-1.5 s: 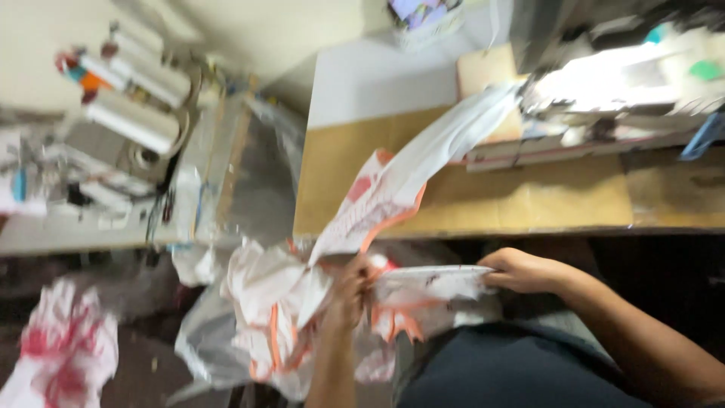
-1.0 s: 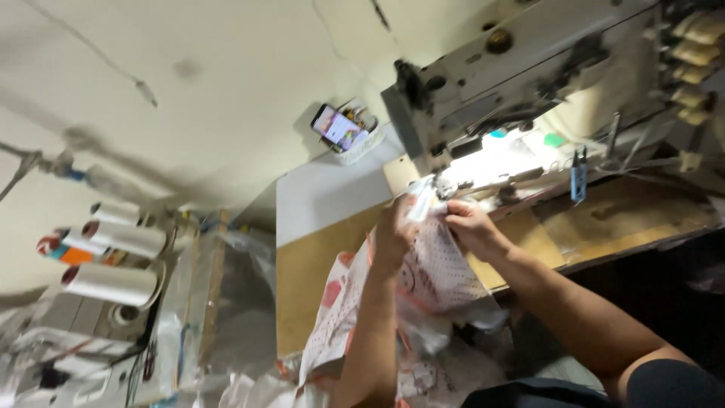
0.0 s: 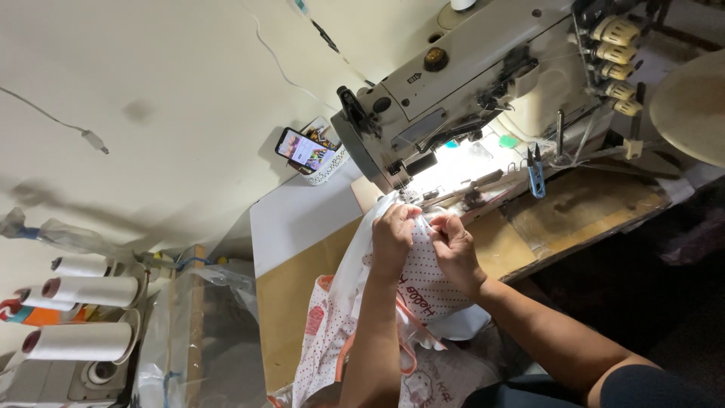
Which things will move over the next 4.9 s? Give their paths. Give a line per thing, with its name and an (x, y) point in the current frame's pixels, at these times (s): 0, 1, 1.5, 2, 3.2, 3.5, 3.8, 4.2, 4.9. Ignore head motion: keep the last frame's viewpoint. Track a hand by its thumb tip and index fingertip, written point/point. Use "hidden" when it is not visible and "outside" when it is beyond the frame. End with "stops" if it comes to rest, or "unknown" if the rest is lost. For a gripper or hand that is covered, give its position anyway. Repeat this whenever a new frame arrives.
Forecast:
white dotted garment with orange trim: (431, 283) (448, 298) (449, 292) (454, 296) (404, 250) (399, 257) (403, 256) (409, 265) (412, 268)
left hand: (407, 220)/(420, 212) (427, 245)/(414, 219) (425, 228)/(411, 206) (426, 233)/(412, 216) (427, 303)/(419, 298) (413, 307)/(415, 299) (403, 312)/(408, 296) (406, 319)/(414, 285) (402, 321)/(419, 299)
right hand: (433, 234)/(431, 225) (436, 240)/(439, 256) (435, 239)/(436, 248) (440, 238)/(444, 248) (432, 233)/(442, 247) (433, 236)/(444, 251) (431, 234)/(445, 248) (433, 231)/(444, 244) (454, 238)/(450, 236)

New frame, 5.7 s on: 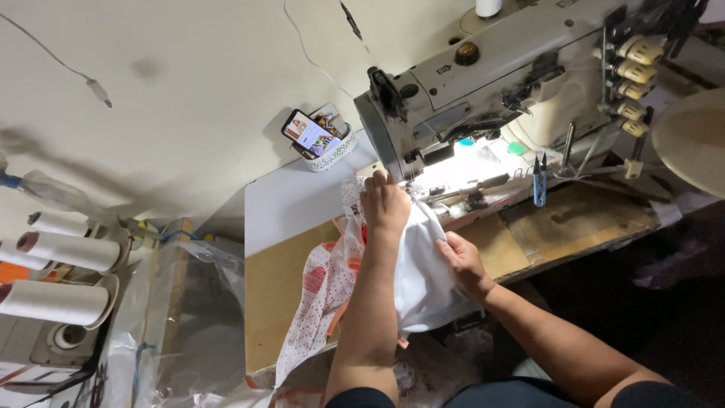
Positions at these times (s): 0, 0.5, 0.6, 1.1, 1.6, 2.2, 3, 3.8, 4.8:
white dotted garment with orange trim: (413, 261) (416, 262) (416, 256) (411, 254) (414, 260) (410, 256) (412, 258) (377, 216) (360, 227)
left hand: (399, 189)/(393, 183) (389, 184)/(384, 176) (390, 187)/(385, 176) (395, 315)/(409, 295) (400, 320)/(416, 305) (396, 315)/(411, 297) (390, 307)/(396, 280) (431, 235)/(432, 220) outside/(394, 403)
right hand: (439, 239)/(441, 254) (438, 240)/(441, 254) (441, 239)/(442, 250) (453, 240)/(450, 239) (457, 245)/(454, 242) (446, 251)/(439, 256) (457, 245)/(445, 245) (437, 226)/(436, 239) (444, 363)/(444, 362)

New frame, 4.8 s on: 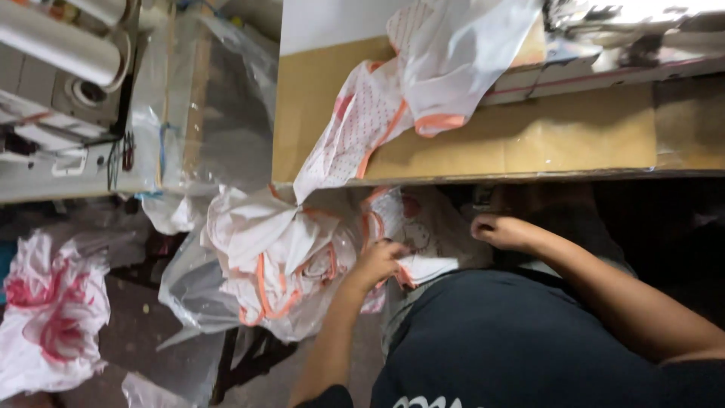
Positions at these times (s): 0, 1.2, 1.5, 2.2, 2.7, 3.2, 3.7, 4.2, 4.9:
white dotted garment with orange trim: (406, 236) (504, 143) (507, 145) (509, 144) (509, 162) (520, 178) (535, 167) (540, 154) (506, 127)
left hand: (399, 264)/(406, 252) (523, 72)/(538, 12) (542, 47)/(544, 20) (545, 43)/(548, 28) (561, 43)/(558, 47) (544, 103)/(559, 50) (563, 67)/(560, 27) (559, 67)/(560, 10) (450, 163)/(464, 153)
right hand: (471, 234)/(470, 233) (539, 76)/(542, 42) (555, 86)/(566, 63) (560, 88)/(565, 71) (530, 92)/(528, 102) (543, 100)/(531, 119) (582, 66)/(564, 88) (586, 65)/(577, 77) (577, 112)/(568, 108)

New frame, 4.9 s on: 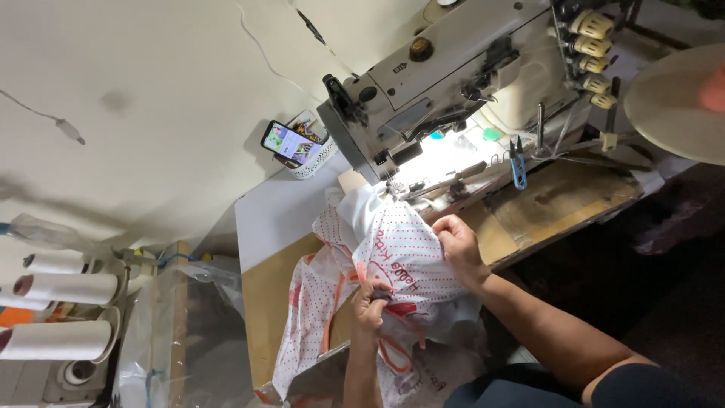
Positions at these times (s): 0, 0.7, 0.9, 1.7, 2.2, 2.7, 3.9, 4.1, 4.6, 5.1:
white dotted garment with orange trim: (406, 261) (409, 259) (405, 264) (400, 257) (391, 253) (393, 253) (401, 256) stops
left hand: (384, 302)/(389, 290) (389, 294)/(378, 263) (373, 308)/(368, 277) (363, 253)/(376, 247) (368, 311)/(383, 301) (362, 284)/(371, 274) (382, 197)/(377, 183) (383, 197)/(376, 183) (377, 185)/(368, 178) (377, 184)/(372, 179)
right hand: (441, 234)/(434, 235) (439, 228)/(439, 225) (441, 226)/(433, 228) (419, 222)/(422, 232) (420, 223)/(427, 236) (418, 218)/(420, 229) (420, 222)/(423, 234) (418, 222)/(421, 234) (421, 225)/(425, 237) (427, 230)/(432, 243)

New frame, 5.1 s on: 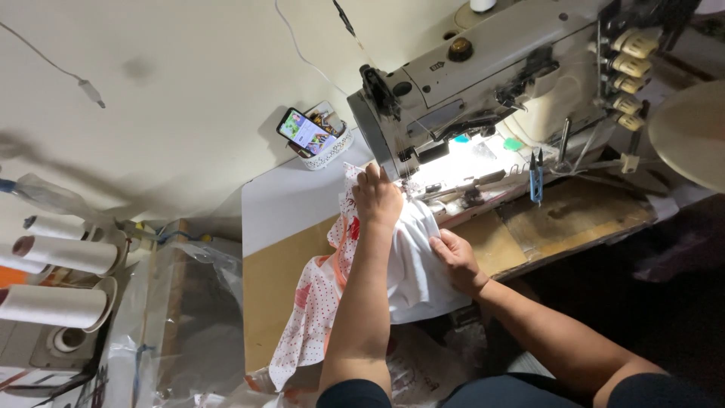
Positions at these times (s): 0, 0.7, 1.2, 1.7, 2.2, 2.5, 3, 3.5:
white dotted garment with orange trim: (408, 258) (411, 257) (406, 254) (372, 228) (359, 216) (358, 223) (352, 219) (352, 219)
white dotted garment with orange trim: (413, 365) (413, 365) (413, 365) (413, 365) (413, 365) (413, 365) (379, 376) (378, 376)
left hand: (390, 184)/(385, 178) (386, 184)/(382, 173) (403, 228)/(399, 208) (404, 227)/(398, 215) (415, 225)/(417, 209) (362, 278)/(349, 257) outside/(386, 403) outside/(391, 396)
right hand: (435, 235)/(439, 248) (436, 238)/(436, 250) (435, 239)/(436, 250) (429, 228)/(431, 240) (431, 229)/(427, 241) (448, 267)/(442, 273) (440, 368)/(440, 367) (422, 401)/(418, 388)

